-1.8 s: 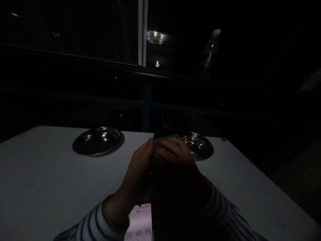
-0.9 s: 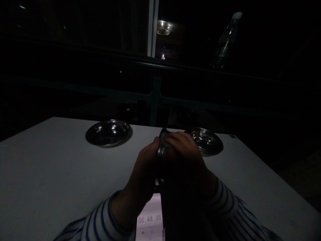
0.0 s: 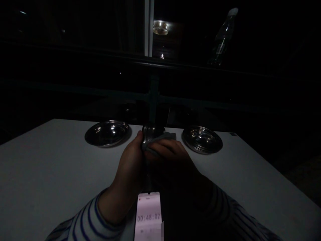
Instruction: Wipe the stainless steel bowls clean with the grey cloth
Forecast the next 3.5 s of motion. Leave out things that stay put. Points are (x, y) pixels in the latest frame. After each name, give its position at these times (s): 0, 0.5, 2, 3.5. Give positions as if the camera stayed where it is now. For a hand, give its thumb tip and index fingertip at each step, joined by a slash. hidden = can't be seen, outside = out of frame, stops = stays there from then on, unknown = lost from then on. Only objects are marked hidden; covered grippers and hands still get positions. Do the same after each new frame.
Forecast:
stainless steel bowl: (154, 151) hidden (156, 152) (161, 150)
right hand: (151, 167)/(145, 151) (154, 164)/(148, 152) (158, 158)/(155, 143) (162, 155)/(157, 144)

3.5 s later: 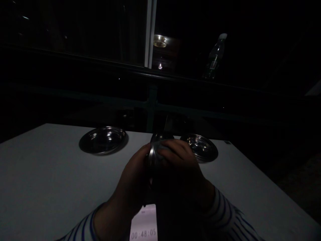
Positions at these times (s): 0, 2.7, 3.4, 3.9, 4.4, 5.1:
grey cloth: (161, 150) (162, 148) (160, 151) (166, 149) (161, 157) (161, 151)
right hand: (160, 166)/(155, 154) (152, 179)/(148, 172) (154, 174)/(150, 162) (153, 177)/(148, 165) (155, 173)/(151, 162) (154, 174)/(148, 161)

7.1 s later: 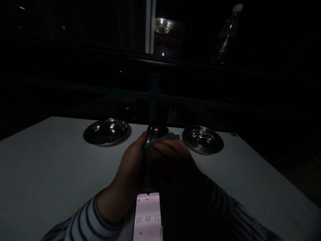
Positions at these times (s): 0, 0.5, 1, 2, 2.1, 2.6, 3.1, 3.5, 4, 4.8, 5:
stainless steel bowl: (156, 151) (158, 153) (157, 151) (160, 152) (161, 152) (164, 156) (163, 155) (160, 154) (161, 150) (161, 151) (165, 153)
grey cloth: (164, 139) (161, 144) (160, 142) (167, 138) (161, 144) (171, 141) (169, 140) (165, 141) (165, 143) (166, 138) (168, 141)
right hand: (154, 165)/(149, 152) (156, 159)/(153, 146) (155, 164)/(150, 150) (154, 168)/(149, 157) (159, 158)/(154, 148) (171, 145)/(165, 138) (165, 153)/(160, 145) (159, 161)/(154, 153) (156, 169)/(150, 162) (161, 161)/(155, 149) (165, 154)/(161, 142)

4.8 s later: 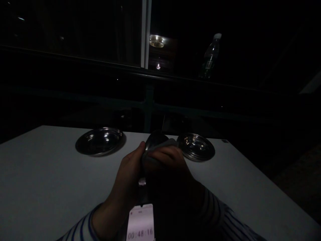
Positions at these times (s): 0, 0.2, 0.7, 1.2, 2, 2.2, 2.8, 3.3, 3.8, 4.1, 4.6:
stainless steel bowl: (154, 161) (158, 162) (159, 159) (166, 158) (160, 166) (160, 165) (160, 165) stops
grey cloth: (160, 147) (161, 150) (164, 144) (169, 143) (169, 146) (167, 147) (170, 151) (167, 146) (164, 149) (161, 152) (166, 151)
left hand: (149, 144)/(154, 154) (152, 145)/(160, 151) (154, 146)/(160, 150) (159, 150)/(163, 159) (148, 143)/(149, 164) (149, 144)/(149, 163) (151, 145)/(151, 162) (152, 145)/(151, 164) (153, 145)/(154, 164) (153, 144)/(153, 163) (152, 144)/(153, 161)
right hand: (155, 171)/(149, 159) (158, 164)/(154, 151) (158, 164)/(153, 153) (169, 153)/(164, 144) (165, 157)/(159, 150) (153, 173)/(150, 162) (167, 158)/(162, 152) (169, 153)/(163, 148) (165, 155)/(160, 150) (163, 158)/(158, 153) (161, 163)/(157, 158)

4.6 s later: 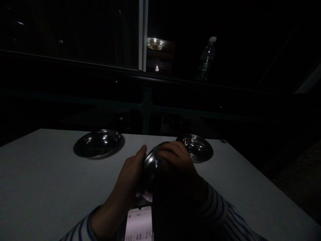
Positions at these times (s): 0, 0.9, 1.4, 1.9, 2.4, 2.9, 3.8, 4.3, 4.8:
stainless steel bowl: (157, 169) (158, 168) (158, 165) (159, 160) (158, 159) (162, 162) (163, 162) (161, 161) (159, 161)
grey cloth: (164, 153) (169, 152) (169, 148) (166, 146) (164, 148) (172, 150) (174, 148) (173, 145) (171, 149)
left hand: (149, 146)/(150, 163) (149, 145)/(153, 162) (149, 145)/(157, 152) (147, 145)/(155, 146) (144, 143)/(149, 157) (148, 145)/(151, 163) (153, 147)/(153, 164) (155, 151)/(162, 157) (146, 144)/(148, 156)
right hand: (158, 165)/(154, 159) (170, 152)/(164, 148) (172, 151)/(165, 144) (156, 179)/(150, 166) (152, 178)/(147, 171) (167, 162)/(162, 155) (178, 146)/(172, 140) (179, 148)/(172, 140) (173, 151)/(168, 145)

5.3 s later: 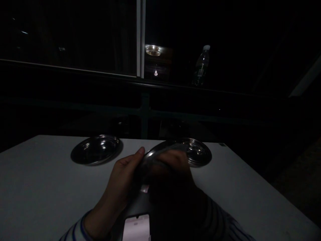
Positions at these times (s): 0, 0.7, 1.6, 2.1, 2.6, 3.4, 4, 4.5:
stainless steel bowl: (160, 166) (159, 168) (156, 166) (156, 167) (157, 167) (158, 165) (154, 163) (150, 165)
left hand: (147, 150)/(148, 165) (144, 148)/(144, 169) (147, 150)/(151, 156) (145, 151)/(147, 158) (146, 151)/(145, 161) (146, 150)/(147, 160) (145, 150)/(146, 154) (140, 146)/(141, 156)
right hand: (158, 174)/(154, 166) (151, 175)/(147, 165) (172, 154)/(166, 145) (152, 179)/(146, 167) (160, 165)/(154, 158) (162, 164)/(157, 158) (174, 158)/(168, 147) (172, 155)/(166, 147)

